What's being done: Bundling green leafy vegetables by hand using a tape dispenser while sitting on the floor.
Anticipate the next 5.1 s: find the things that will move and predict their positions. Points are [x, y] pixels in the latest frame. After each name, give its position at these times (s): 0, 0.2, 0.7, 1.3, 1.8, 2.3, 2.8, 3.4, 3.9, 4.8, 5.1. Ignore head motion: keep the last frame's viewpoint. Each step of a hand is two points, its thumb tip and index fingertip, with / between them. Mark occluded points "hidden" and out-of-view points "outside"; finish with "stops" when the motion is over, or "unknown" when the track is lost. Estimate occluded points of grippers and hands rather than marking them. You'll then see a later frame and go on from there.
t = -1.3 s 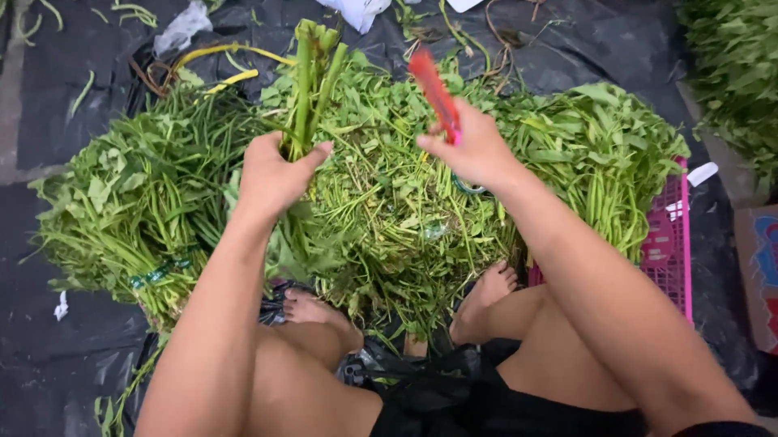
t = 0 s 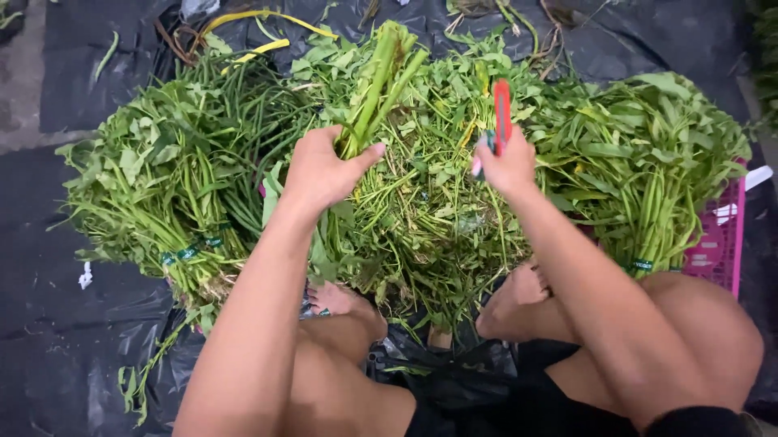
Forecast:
bunch of thick-stemmed leafy greens: [353, 143] [353, 141] [367, 134] [401, 131] [410, 131] [400, 133] [401, 130] [417, 132] [405, 135] [402, 141] [388, 149]
red utility knife: [502, 117] [486, 60] [582, 60] [600, 80] [580, 88] [563, 91] [559, 87] [622, 47] [650, 43] [649, 38] [635, 42]
green printed tape roll: [484, 158] [458, 120] [486, 120] [505, 134] [502, 139] [492, 142] [486, 142] [510, 124] [525, 96] [531, 90] [519, 97]
left hand: [385, 153]/[357, 144] [379, 150]/[367, 152] [407, 135]/[406, 121] [454, 134]/[448, 120] [436, 141]/[440, 130] [422, 147]/[413, 151] [423, 142]/[425, 129] [434, 156]/[441, 131] [421, 156]/[424, 147] [416, 158]/[425, 147] [410, 160]/[405, 168]
right hand: [477, 150]/[489, 140] [467, 115]/[477, 102] [537, 116]/[546, 102] [563, 126]/[574, 118] [551, 116]/[556, 112] [539, 118]/[544, 113] [530, 117]/[536, 111] [561, 79]/[596, 84] [581, 56]/[615, 70] [580, 48]/[611, 62] [572, 52]/[601, 65]

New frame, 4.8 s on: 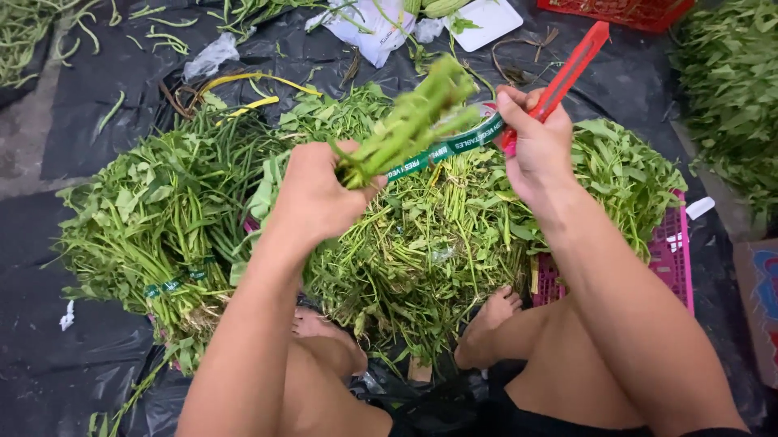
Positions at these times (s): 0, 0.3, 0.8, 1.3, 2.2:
bunch of thick-stemmed leafy greens: [357, 170] [345, 176] [322, 178] [342, 176] [368, 179]
red utility knife: [556, 87] [545, 91] [516, 114] [495, 123] [477, 158]
green printed tape roll: [472, 129] [462, 135] [461, 157] [444, 167] [433, 200]
left hand: [370, 184]/[378, 175] [364, 185]/[359, 192] [350, 187]/[346, 172] [356, 188]/[341, 161] [374, 199]/[371, 170]
right hand: [505, 95]/[530, 106] [499, 99]/[524, 109] [478, 133]/[494, 127] [461, 143]/[477, 139] [448, 181]/[467, 178]

